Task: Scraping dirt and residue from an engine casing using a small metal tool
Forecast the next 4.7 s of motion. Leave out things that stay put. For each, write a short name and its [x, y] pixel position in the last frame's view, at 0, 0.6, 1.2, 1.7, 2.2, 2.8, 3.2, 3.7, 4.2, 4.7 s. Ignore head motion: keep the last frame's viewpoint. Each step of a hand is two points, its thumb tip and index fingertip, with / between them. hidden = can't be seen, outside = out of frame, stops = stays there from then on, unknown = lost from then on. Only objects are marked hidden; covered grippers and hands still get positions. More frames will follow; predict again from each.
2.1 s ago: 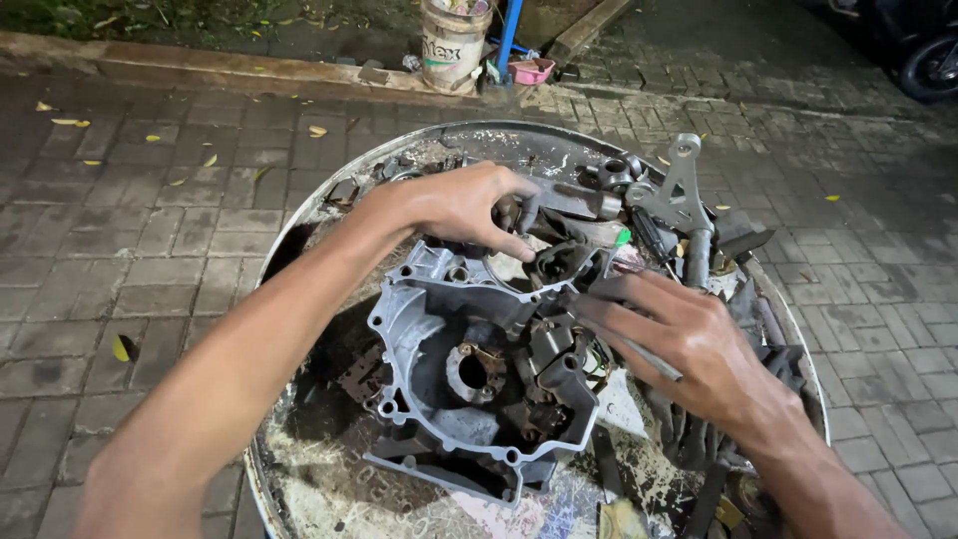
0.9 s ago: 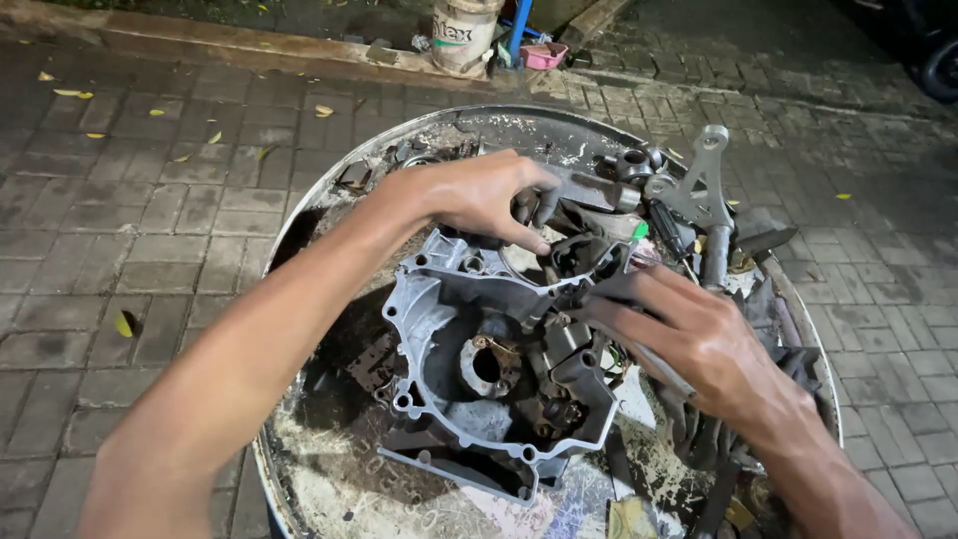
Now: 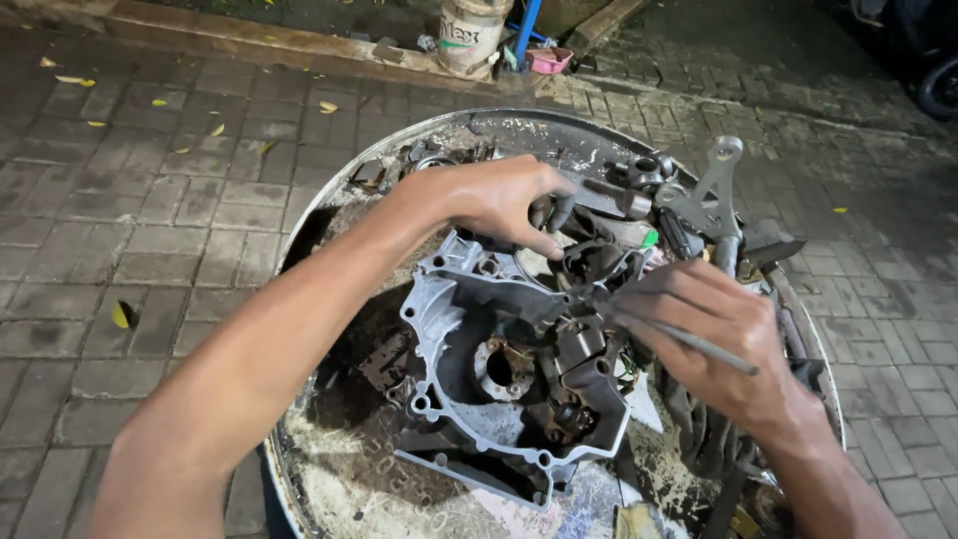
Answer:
thin metal scraping tool: [689, 338] [664, 319] [656, 288] [652, 293] [647, 296] [637, 295] [625, 300] [622, 312] [646, 305] [635, 294]
right hand: [625, 321]/[619, 316] [609, 315]/[613, 306] [609, 306]/[614, 293] [609, 299]/[615, 285] [602, 301]/[606, 295] [601, 308]/[612, 318] [599, 299]/[594, 291] [593, 311]/[590, 306] [604, 299]/[603, 297] [594, 298]/[600, 297]

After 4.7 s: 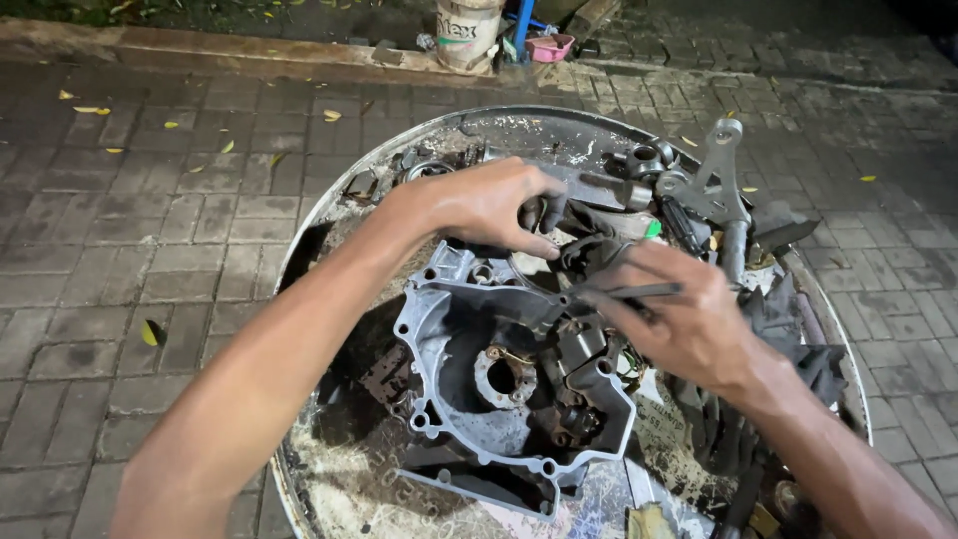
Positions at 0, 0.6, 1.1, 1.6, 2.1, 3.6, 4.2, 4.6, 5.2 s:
thin metal scraping tool: [632, 292] [666, 290] [855, 275] [713, 253] [621, 294] [776, 385] [747, 291] [709, 292] [684, 288]
dark dirty rag: [726, 416] [726, 416] [726, 416] [726, 416] [726, 416] [726, 416] [726, 343] [735, 383] [735, 383]
left hand: [556, 255]/[565, 189] [560, 249]/[559, 217] [569, 211]/[558, 203] [557, 315]/[555, 279] [565, 346]/[555, 294] [561, 334]/[569, 258] [560, 334]/[568, 258] [557, 340]/[542, 301] [560, 347]/[539, 302]
right hand: [590, 299]/[597, 297] [599, 310]/[604, 310] outside/[804, 280] [658, 279]/[649, 274] [623, 319]/[615, 295] [766, 433]/[761, 373] [744, 322]/[752, 285] [681, 255]/[628, 272] [620, 301]/[621, 282]

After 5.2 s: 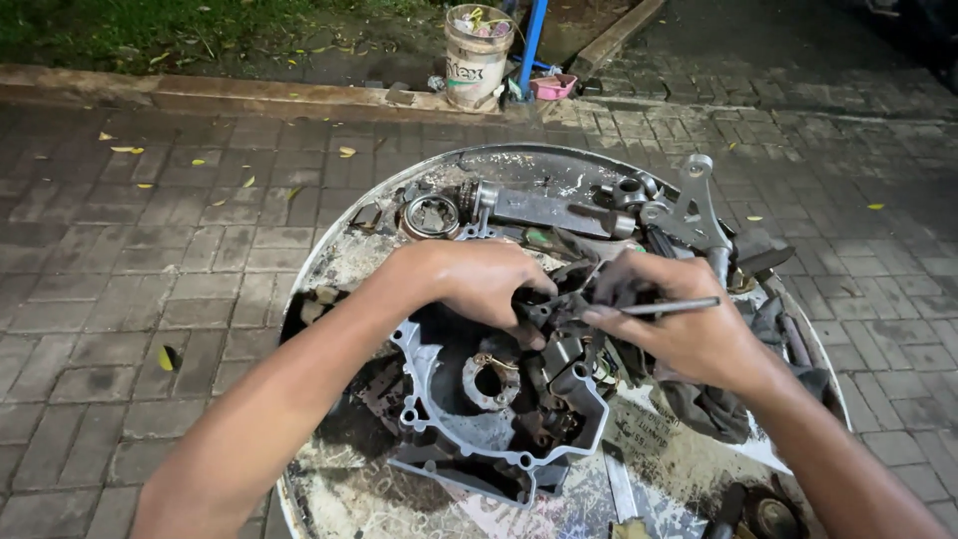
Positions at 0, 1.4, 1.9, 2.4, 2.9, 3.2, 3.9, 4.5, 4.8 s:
thin metal scraping tool: [651, 308] [626, 305] [642, 302] [633, 295] [622, 298] [635, 294] [619, 296] [613, 305] [623, 311]
left hand: [539, 363]/[524, 323] [530, 346]/[527, 316] [528, 344]/[520, 312] [530, 351]/[524, 321] stops

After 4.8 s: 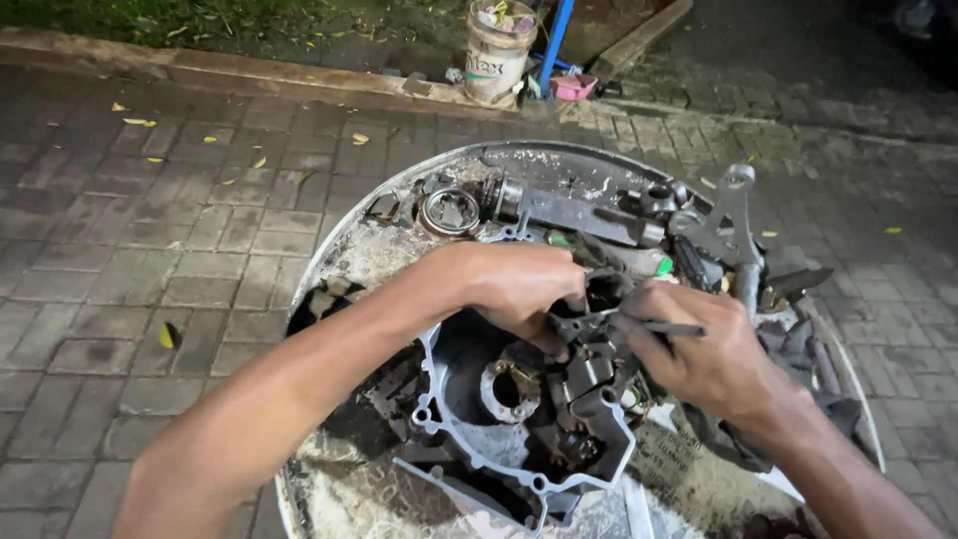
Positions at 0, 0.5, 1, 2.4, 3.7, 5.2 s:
thin metal scraping tool: [654, 326] [671, 306] [681, 306] [691, 327] [690, 345] [691, 343]

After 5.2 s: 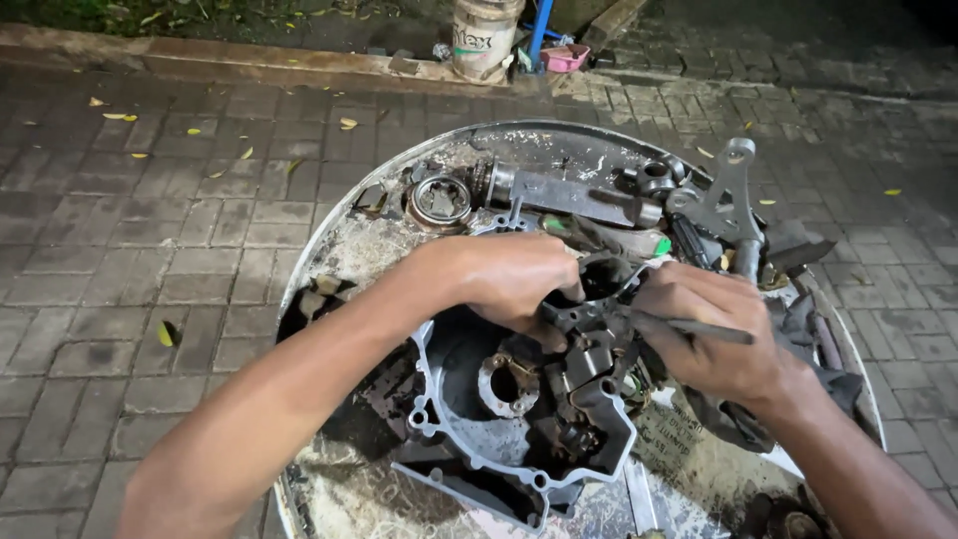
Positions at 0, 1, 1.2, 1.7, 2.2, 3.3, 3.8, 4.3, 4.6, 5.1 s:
thin metal scraping tool: [689, 326] [677, 310] [678, 329] [673, 335] [694, 351] [671, 361] [657, 351] [685, 320] [672, 323] [681, 299]
left hand: [559, 353]/[549, 313] [552, 352]/[547, 316] [558, 353]/[550, 319] [559, 358]/[551, 319] [552, 352]/[547, 317] [548, 347]/[542, 312] [550, 354]/[546, 316] [545, 341]/[539, 311] stops
right hand: [627, 320]/[633, 320] [627, 307]/[635, 314] [622, 317]/[631, 327] [613, 323]/[621, 331] [624, 327]/[628, 333] [625, 331]/[627, 333] [622, 331]/[620, 335] [632, 318]/[635, 319] [624, 326]/[629, 325] [635, 299]/[639, 301]

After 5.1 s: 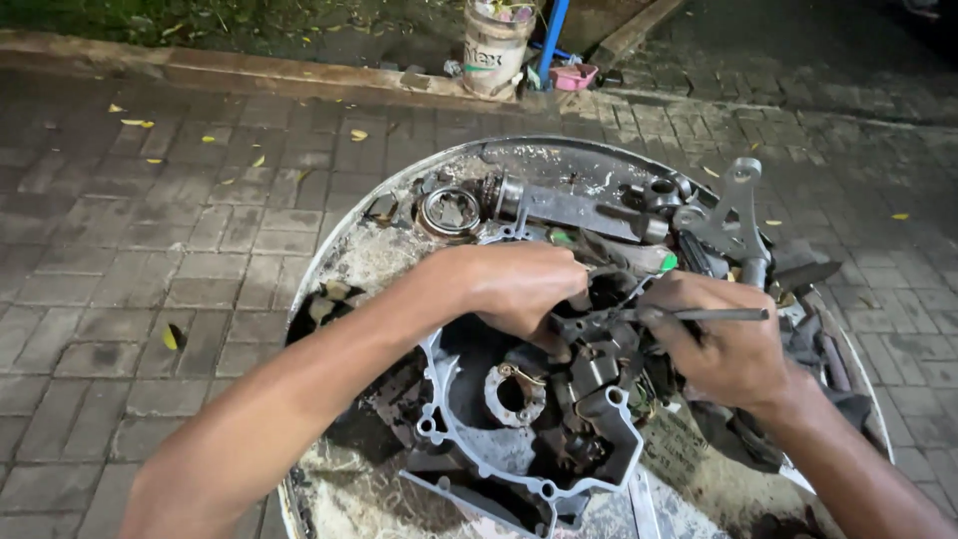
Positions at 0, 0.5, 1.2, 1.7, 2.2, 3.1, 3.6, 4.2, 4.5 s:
thin metal scraping tool: [689, 314] [666, 333] [655, 349] [676, 336] [681, 340] [796, 295] [872, 300] [857, 301] [839, 301]
left hand: [550, 357]/[542, 320] [559, 369]/[538, 334] [555, 362]/[548, 325] [557, 366]/[545, 324] [553, 356]/[543, 322] [564, 364]/[520, 324] [562, 360]/[548, 331] [512, 325]/[522, 320] [568, 359]/[536, 332]
right hand: [642, 313]/[647, 315] [626, 320]/[631, 335] [613, 335]/[619, 346] [627, 328]/[635, 339] [622, 328]/[629, 337] [782, 281]/[758, 273] [844, 282]/[825, 260] [808, 284]/[788, 264] [798, 293]/[775, 270]

